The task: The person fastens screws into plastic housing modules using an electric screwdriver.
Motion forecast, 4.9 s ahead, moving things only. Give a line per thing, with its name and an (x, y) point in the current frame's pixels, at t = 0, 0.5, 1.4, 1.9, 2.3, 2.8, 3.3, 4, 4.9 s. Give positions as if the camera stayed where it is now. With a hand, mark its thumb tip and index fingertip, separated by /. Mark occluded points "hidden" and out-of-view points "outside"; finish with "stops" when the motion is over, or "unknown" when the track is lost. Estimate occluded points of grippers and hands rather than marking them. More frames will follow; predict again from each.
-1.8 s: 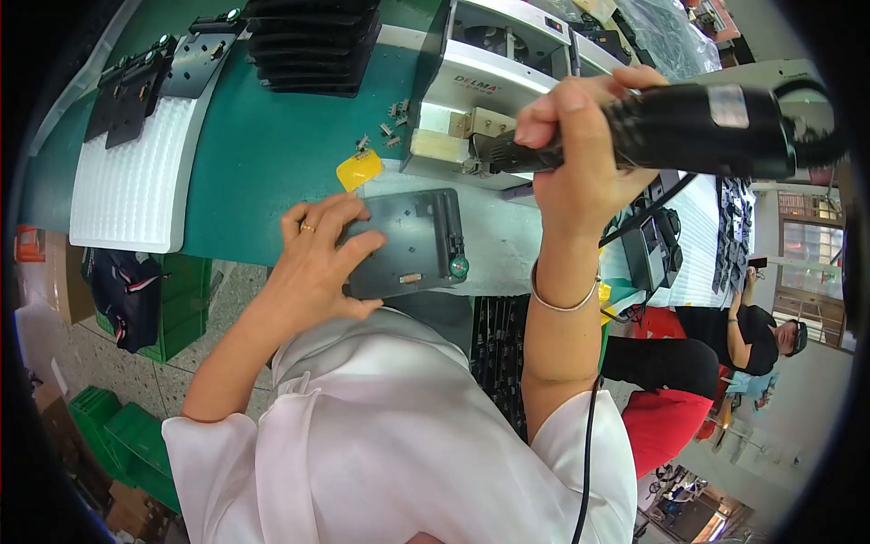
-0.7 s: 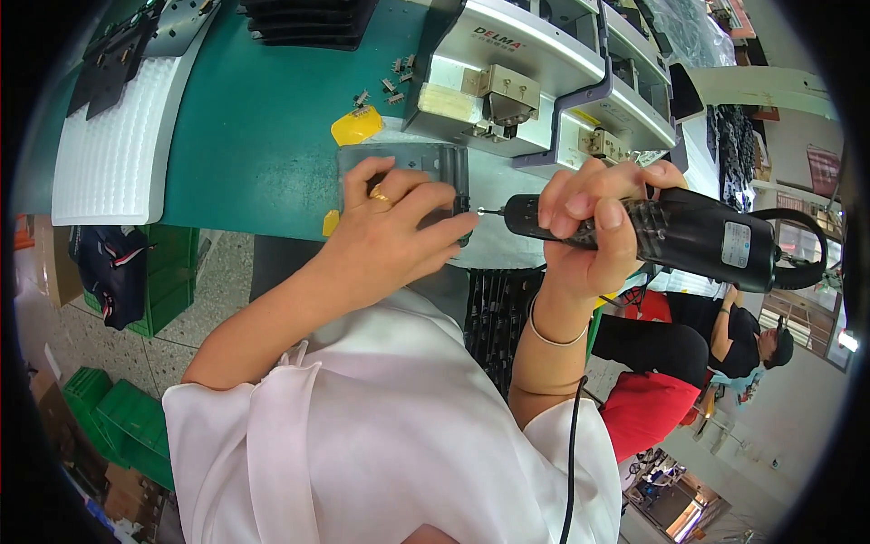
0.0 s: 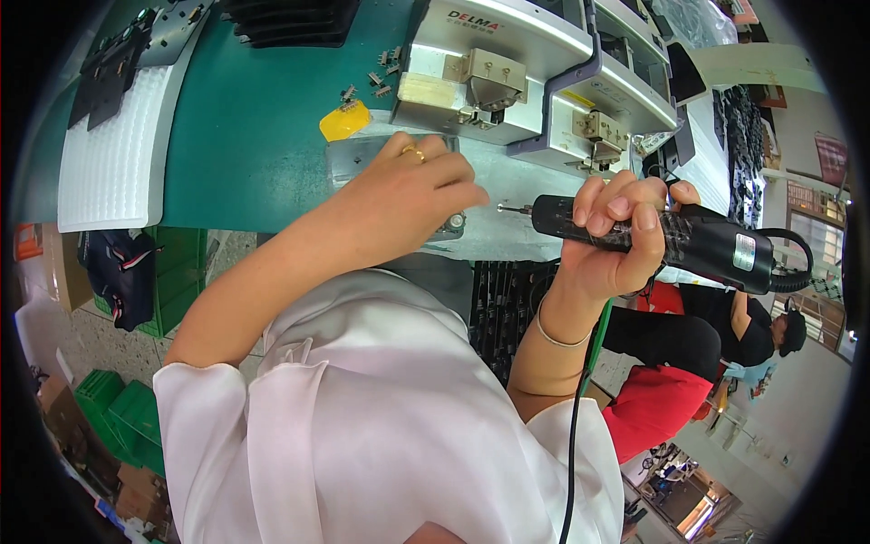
black electric screwdriver: (659, 235) (656, 242) (643, 242) (643, 244) (634, 238) (615, 225) (599, 212) (680, 164) (664, 210)
left hand: (451, 217)/(465, 206) (447, 234)/(449, 215) (447, 222)/(434, 219) (435, 233)/(436, 215) (430, 238)/(439, 222) stops
right hand: (650, 211)/(686, 177) (646, 217)/(679, 187) (629, 216)/(665, 187) (627, 220)/(664, 190) (615, 211)/(653, 178) (575, 192)/(629, 160) (496, 170)/(574, 150) (642, 94)/(703, 102) (630, 178)/(675, 131)

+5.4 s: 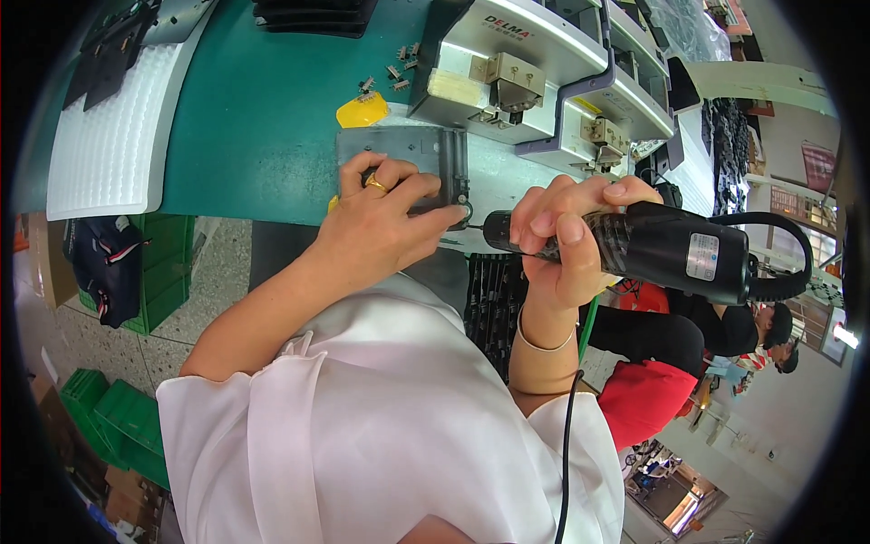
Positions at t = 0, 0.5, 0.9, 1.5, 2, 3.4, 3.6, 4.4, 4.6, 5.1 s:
black electric screwdriver: (625, 242) (639, 252) (642, 276) (621, 242) (609, 248) (712, 242) (714, 247) (720, 216) (716, 213) (598, 239)
left hand: (427, 235)/(452, 218) (444, 239)/(457, 221) (451, 251)/(451, 240) (437, 242)/(460, 216) (437, 241)/(457, 216) (424, 246)/(454, 221) (425, 247)/(450, 220) (422, 249)/(452, 217) (401, 253)/(414, 209) (390, 251)/(401, 231)
right hand: (571, 220)/(621, 180) (626, 239)/(666, 193) (617, 278)/(663, 222) (580, 224)/(628, 176) (556, 229)/(609, 190) (708, 196)/(733, 205) (709, 201)/(735, 210) (704, 172)/(730, 179) (702, 174)/(729, 175) (541, 208)/(599, 175)

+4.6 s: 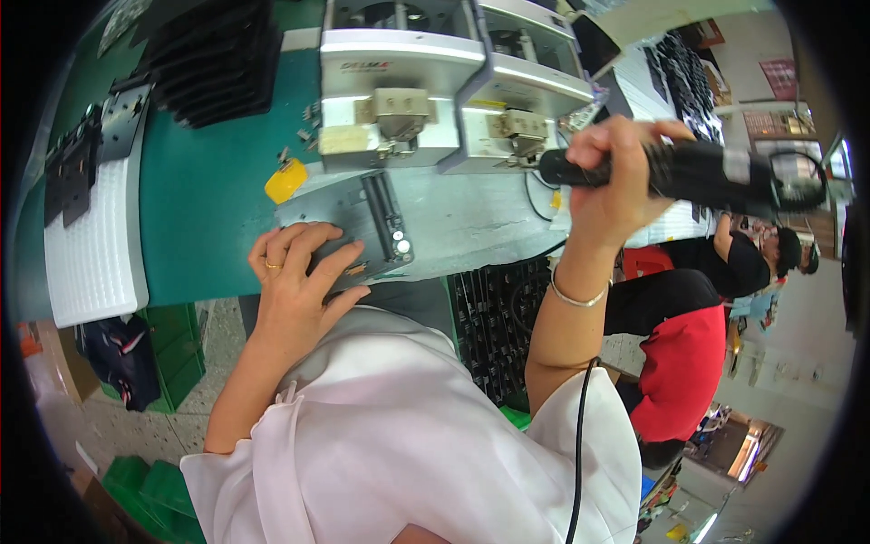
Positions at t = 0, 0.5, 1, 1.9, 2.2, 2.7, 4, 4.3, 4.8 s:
black electric screwdriver: (659, 169) (502, 245) (486, 242) (675, 221) (666, 203) (663, 186) (457, 269) (433, 274) (310, 237)
black plastic housing module: (347, 228) (344, 230) (344, 232) (362, 222) (363, 218) (363, 222) (361, 223) (361, 222) (378, 208)
left hand: (361, 294)/(357, 252) (350, 294)/(353, 274) (352, 292)/(355, 272) (369, 282)/(368, 265) (368, 282)/(368, 261) (365, 286)/(360, 263) (373, 283)/(365, 265) (373, 283)/(365, 259) (340, 272)/(333, 220)
right hand: (628, 132)/(665, 121) (434, 232)/(493, 177) (393, 238)/(450, 186) (665, 181)/(701, 176) (650, 156)/(689, 153) (631, 139)/(670, 132) (398, 260)/(461, 200) (364, 267)/(439, 193) (299, 272)/(322, 190)

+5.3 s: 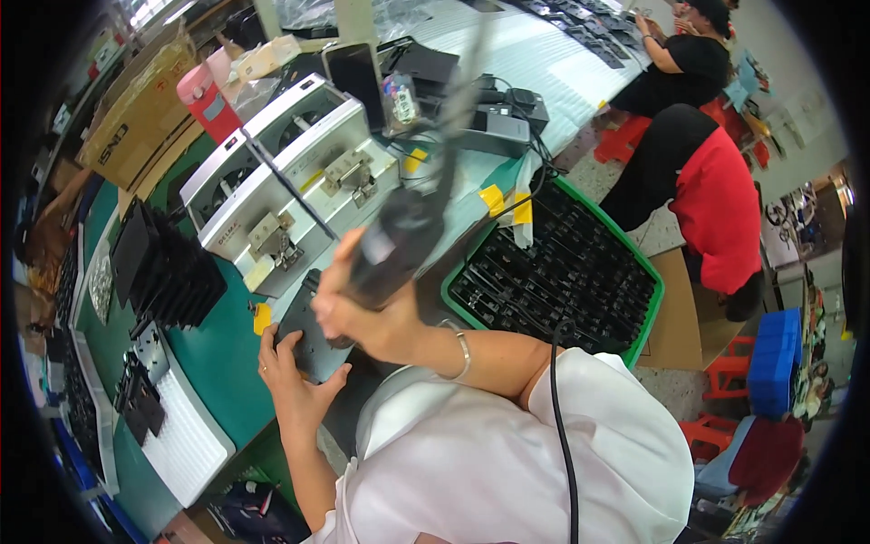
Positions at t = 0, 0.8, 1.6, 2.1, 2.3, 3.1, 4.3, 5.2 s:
black electric screwdriver: (385, 252) (415, 261) (410, 243) (404, 212) (376, 176) (302, 180) (363, 222) (335, 226)
black plastic housing module: (313, 333) (107, 314) (250, 368) stops
black plastic housing module: (145, 401) (145, 401) (145, 401) (151, 391) (147, 404) (232, 391) (318, 320) (321, 320)
left hand: (343, 372)/(298, 337) (149, 362)/(103, 353) (288, 377)/(247, 386) (170, 393)/(142, 412) (164, 402)/(141, 422) (284, 433)/(204, 425) (373, 335)/(365, 313) (375, 335)/(368, 311)
right hand: (328, 302)/(338, 256) (371, 281)/(386, 230) (374, 253)/(382, 208) (378, 205)/(381, 161) (348, 170)/(355, 115) (260, 193)/(277, 132) (326, 235)/(338, 180) (307, 255)/(317, 206)

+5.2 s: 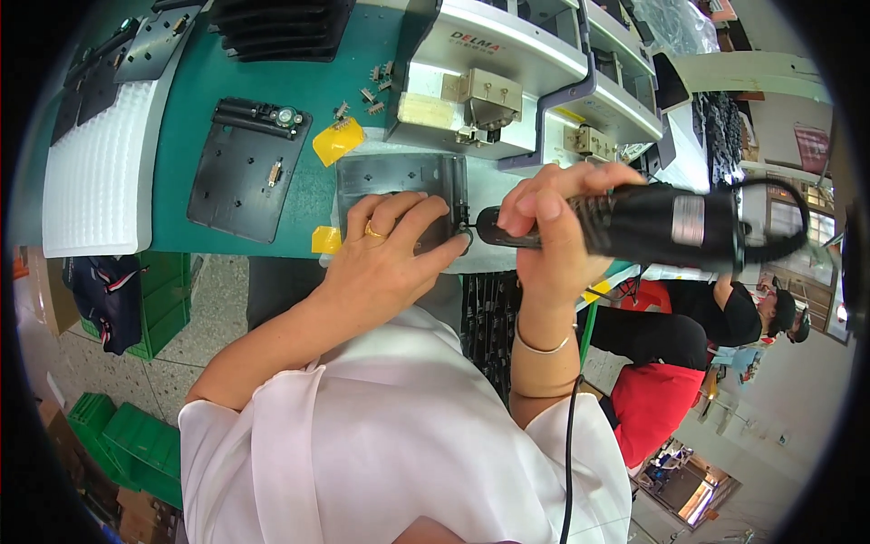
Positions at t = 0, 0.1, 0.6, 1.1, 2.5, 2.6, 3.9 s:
black electric screwdriver: (618, 224) (641, 215) (676, 182) (669, 117) (604, 309) (608, 304) (708, 254)
right hand: (550, 191)/(611, 174) (611, 180)/(650, 156) (645, 112)/(693, 117) (603, 63)/(653, 46) (549, 268)/(614, 256) (552, 262)/(621, 244) (711, 207)/(739, 216)

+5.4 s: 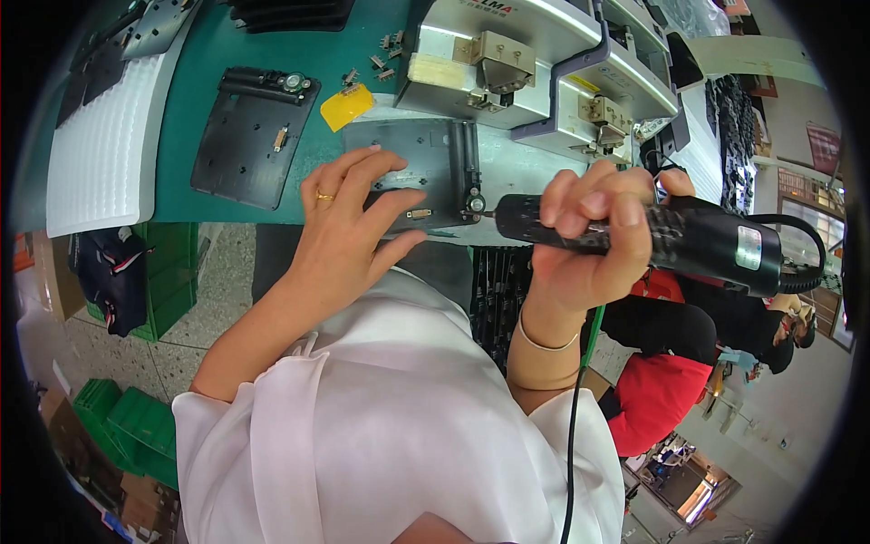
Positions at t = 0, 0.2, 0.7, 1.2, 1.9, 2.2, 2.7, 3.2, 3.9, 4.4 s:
black electric screwdriver: (650, 237) (627, 234) (593, 227) (568, 205) (715, 270) (722, 237) (727, 206) (717, 215) (564, 239) (544, 247)
right hand: (639, 203)/(681, 166) (596, 194)/(648, 162) (530, 180)/(596, 153) (471, 168)/(547, 129) (716, 233)/(743, 234) (725, 189)/(750, 201) (721, 153)/(750, 163) (713, 176)/(742, 165) (499, 199)/(584, 162) (456, 218)/(567, 178)

